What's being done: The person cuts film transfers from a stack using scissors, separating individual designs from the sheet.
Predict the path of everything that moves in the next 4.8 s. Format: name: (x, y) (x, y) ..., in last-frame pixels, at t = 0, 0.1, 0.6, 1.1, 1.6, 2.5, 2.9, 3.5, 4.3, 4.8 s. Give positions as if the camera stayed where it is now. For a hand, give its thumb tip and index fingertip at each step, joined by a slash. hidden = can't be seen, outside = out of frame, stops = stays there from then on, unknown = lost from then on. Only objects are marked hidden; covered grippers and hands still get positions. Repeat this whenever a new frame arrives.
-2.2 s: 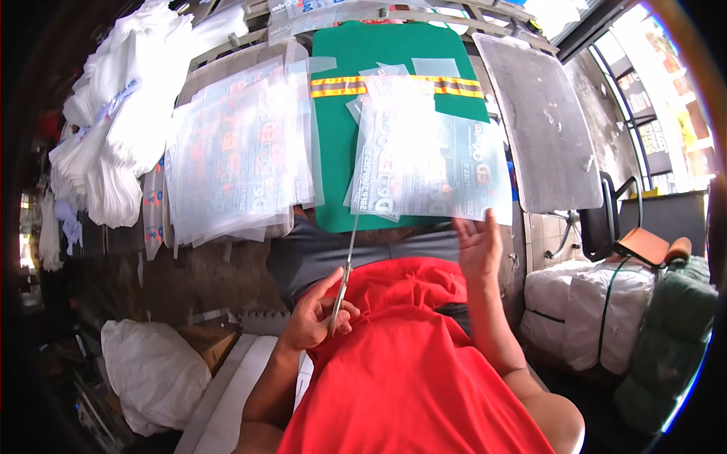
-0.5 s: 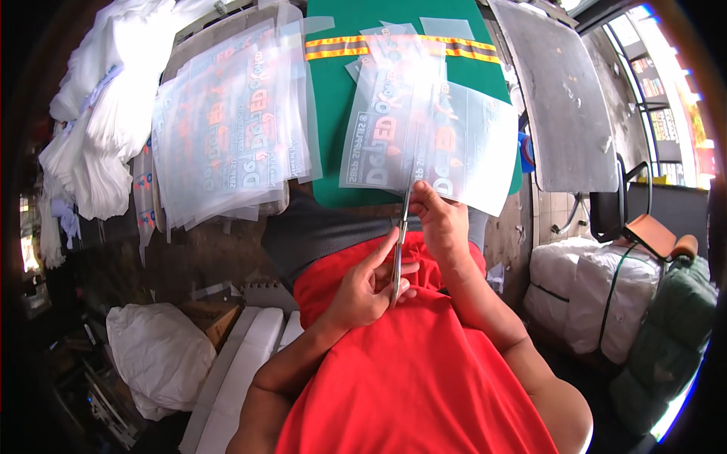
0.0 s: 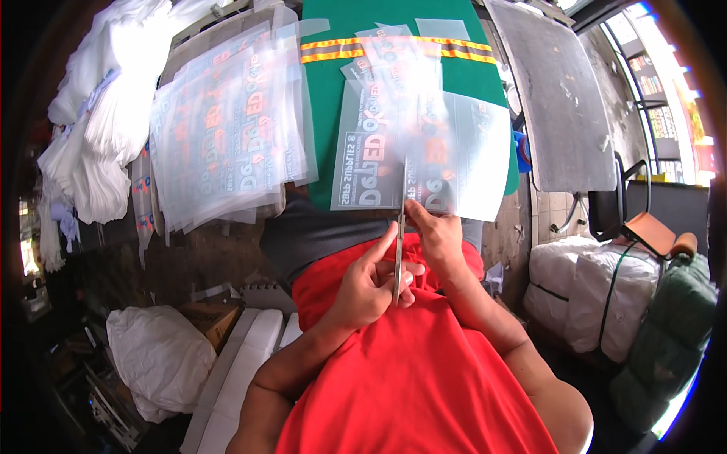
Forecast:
metal scissors: (401, 224) (403, 218) (406, 141) (420, 161) (385, 152) (395, 232) (405, 224) (409, 230) (412, 196) (416, 153)
printed transfer film sheet: (423, 153) (426, 154) (451, 158) (478, 161) (447, 173) (412, 146) (415, 147) (422, 151) (437, 158) (460, 175)
left hand: (408, 272)/(393, 222) (410, 261)/(394, 212) (418, 167)/(401, 131) (427, 214)/(415, 158) (394, 197)/(378, 150) (396, 286)/(382, 230) (408, 276)/(394, 221) (412, 275)/(398, 222) (417, 235)/(403, 189) (427, 184)/(410, 145)
right hand: (411, 199)/(416, 188) (411, 202)/(414, 196) (417, 212)/(419, 202) (442, 206)/(460, 182) (421, 219)/(429, 192) (422, 185)/(423, 174) (421, 187)/(424, 176) (422, 195)/(425, 185) (422, 211)/(423, 201) (424, 228)/(426, 216)

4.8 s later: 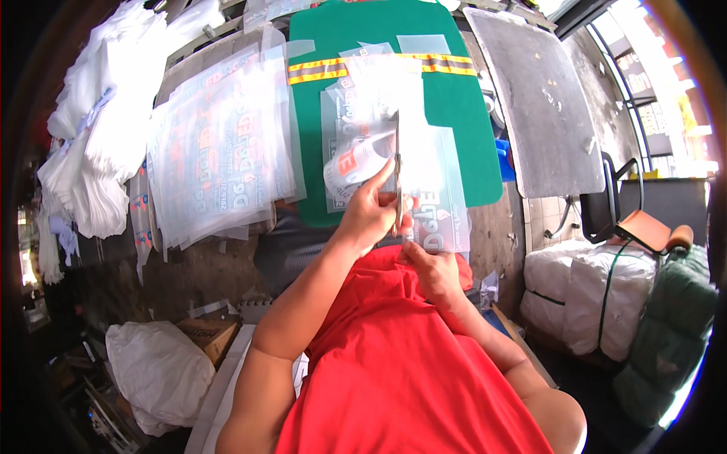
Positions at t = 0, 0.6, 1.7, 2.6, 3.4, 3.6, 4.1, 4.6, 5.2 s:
metal scissors: (398, 168) (335, 245) (305, 253) (284, 264) (282, 258) (284, 257) (327, 241) (361, 274) (378, 260)
printed transfer film sheet: (432, 187) (405, 172) (323, 159) (304, 164) (304, 164) (304, 164) hidden hidden hidden
printed transfer film sheet: (223, 145) (223, 145) (223, 145) (217, 153) (217, 149) (280, 114) (435, 154) (435, 154) (425, 144)
left hand: (409, 198)/(392, 161) (336, 295)/(328, 243) (312, 298)/(299, 250) (298, 307)/(282, 261) (298, 301)/(279, 258) (300, 299)/(282, 255) (329, 287)/(319, 237) (355, 321)/(350, 269) (376, 309)/(367, 256)
right hand: (409, 240)/(411, 228) (393, 194)/(392, 189) (357, 190)/(369, 135) (269, 163)/(264, 153) (276, 121)/(267, 117) (382, 89)/(368, 80) (519, 201)/(522, 191) (469, 201)/(459, 199) (432, 183)/(434, 172)

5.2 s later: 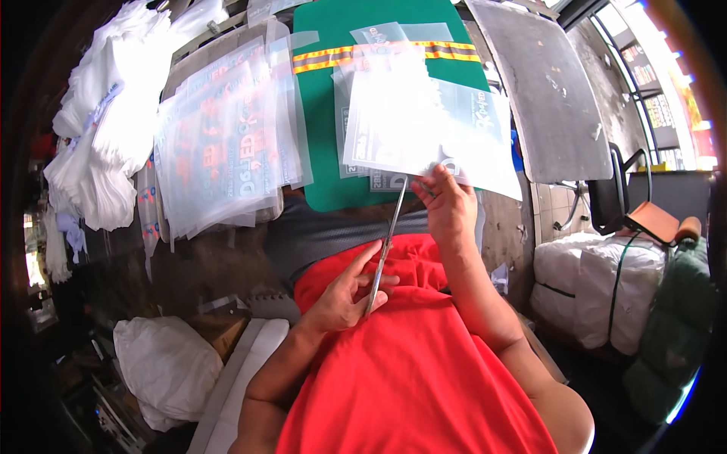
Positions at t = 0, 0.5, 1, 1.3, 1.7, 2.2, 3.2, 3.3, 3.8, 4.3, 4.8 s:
metal scissors: (386, 244) (398, 225) (398, 226) (400, 226) (400, 227) (404, 223) (406, 155) (406, 145) (392, 145) (331, 219) (378, 247)
printed transfer film sheet: (432, 128) (416, 132) (414, 133) (417, 135) (418, 135) (418, 148) (429, 162) (432, 163) (460, 157) (401, 133) (389, 132)
left hand: (384, 294)/(375, 240) (403, 273)/(385, 220) (403, 274)/(386, 219) (406, 273)/(387, 222) (405, 276)/(391, 225) (409, 266)/(395, 218) (418, 184)/(401, 151) (418, 170)/(401, 139) (407, 199)/(386, 144) (333, 266)/(318, 214) (377, 299)/(368, 242)
right hand: (440, 167)/(441, 157) (427, 177)/(428, 166) (421, 178)/(424, 166) (413, 183)/(421, 166) (415, 184)/(421, 168) (419, 195)/(426, 179) (417, 216)/(423, 200) (422, 220)/(426, 207) (413, 208)/(434, 173) (421, 185)/(416, 184) (416, 171)/(416, 160)

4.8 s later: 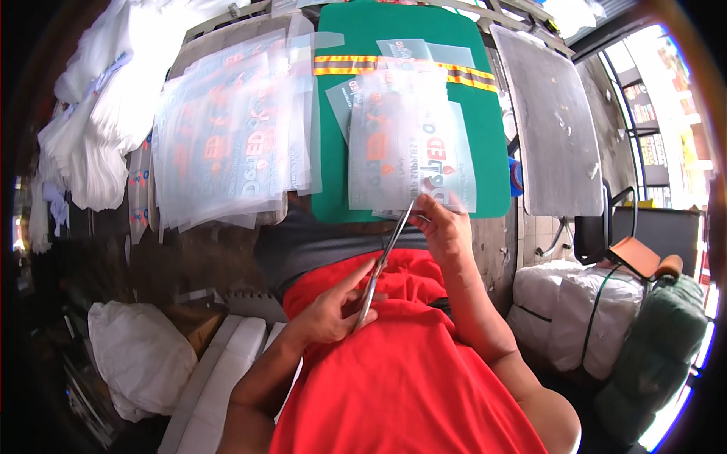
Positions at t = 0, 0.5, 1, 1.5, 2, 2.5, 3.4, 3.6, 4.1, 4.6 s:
metal scissors: (381, 263) (405, 239) (403, 240) (407, 242) (407, 235) (406, 235) (407, 236) (409, 237) (413, 233) (414, 190)
printed transfer film sheet: (411, 153) (418, 155) (419, 155) (422, 163) (428, 170) (426, 173) (428, 173) (427, 173) (429, 177) (443, 191)
left hand: (375, 314)/(370, 257) (408, 287)/(392, 234) (405, 287)/(391, 235) (409, 286)/(398, 237) (411, 276)/(400, 228) (404, 282)/(397, 227) (406, 278)/(398, 228) (411, 277)/(400, 228) (416, 270)/(405, 227) (421, 222)/(408, 181)
right hand: (426, 193)/(426, 182) (429, 195)/(435, 182) (425, 196)/(431, 182) (421, 206)/(426, 193) (423, 217)/(423, 209) (424, 217)/(421, 213) (427, 218)/(424, 213) (426, 219)/(425, 213) (425, 227)/(424, 221) (423, 243)/(424, 238)

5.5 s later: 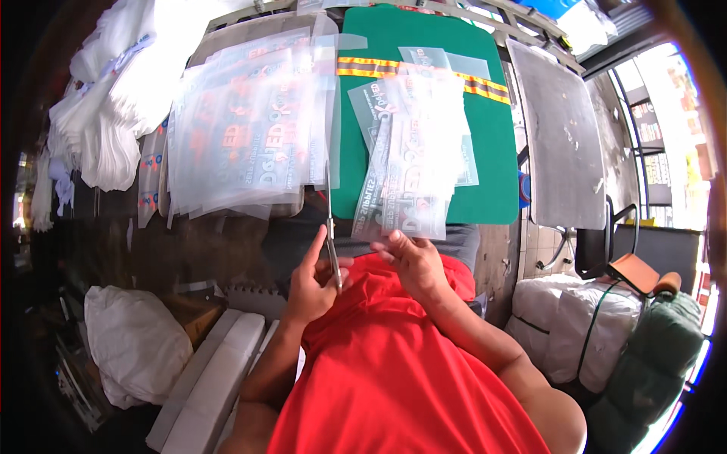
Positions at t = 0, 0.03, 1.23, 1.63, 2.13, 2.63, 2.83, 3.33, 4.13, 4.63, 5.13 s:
metal scissors: (331, 227) (330, 224) (323, 172) (269, 246) (257, 245) (333, 237) (344, 247) (352, 295) (403, 247) (402, 251) (407, 239)
printed transfer film sheet: (416, 182) (414, 183) (426, 131) (407, 132) (407, 132) hidden hidden hidden hidden hidden hidden
printed transfer film sheet: (250, 131) (250, 131) (250, 131) (250, 131) (285, 127) (418, 173) (417, 172) (435, 171) (434, 166) (432, 168) (431, 179)
left hand: (344, 269)/(322, 225) (345, 267)/(321, 223) (352, 206)/(323, 174) (302, 274)/(269, 249) (295, 274)/(258, 251) (347, 277)/(328, 238) (351, 292)/(338, 250) (339, 343)/(343, 292) (402, 293)/(391, 240) (403, 292)/(393, 243) (408, 280)/(398, 233)
right hand: (399, 228)/(393, 227) (399, 230)/(393, 230) (411, 193)/(417, 160) (304, 191)/(297, 166) (359, 127)/(346, 116) (503, 226)/(514, 209) (484, 227)/(480, 226) (438, 217)/(434, 215) (429, 211)/(431, 197) (424, 210)/(425, 198) (421, 222)/(421, 216)

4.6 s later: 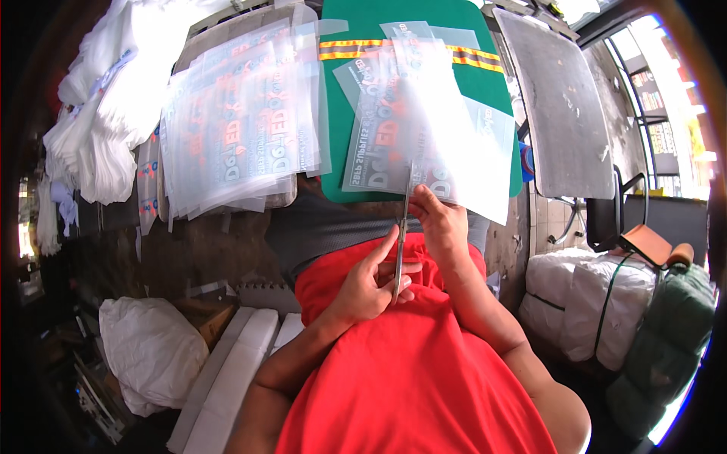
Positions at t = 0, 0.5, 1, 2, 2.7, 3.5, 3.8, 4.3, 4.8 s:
metal scissors: (402, 230) (407, 218) (412, 181) (362, 150) (381, 247) (408, 217) (409, 220) (412, 218) (415, 212)
printed transfer film sheet: (429, 144) (431, 153) (439, 156) (431, 165) (419, 131) (419, 136) (420, 135) (422, 140) (424, 151)
left hand: (407, 274)/(393, 224) (410, 261)/(398, 213) (419, 212)/(405, 170) (370, 189)/(353, 147) (379, 295)/(368, 242) (410, 264)/(398, 213) (412, 266)/(399, 216) (416, 264)/(401, 215) (419, 256)/(404, 208)
right hand: (422, 186)/(423, 175) (421, 199)/(421, 194) (425, 209)/(426, 198) (422, 214)/(423, 199) (436, 175)/(436, 161) (435, 178)/(438, 162) (430, 177)/(434, 165) (427, 187)/(433, 169) (425, 201)/(431, 186)

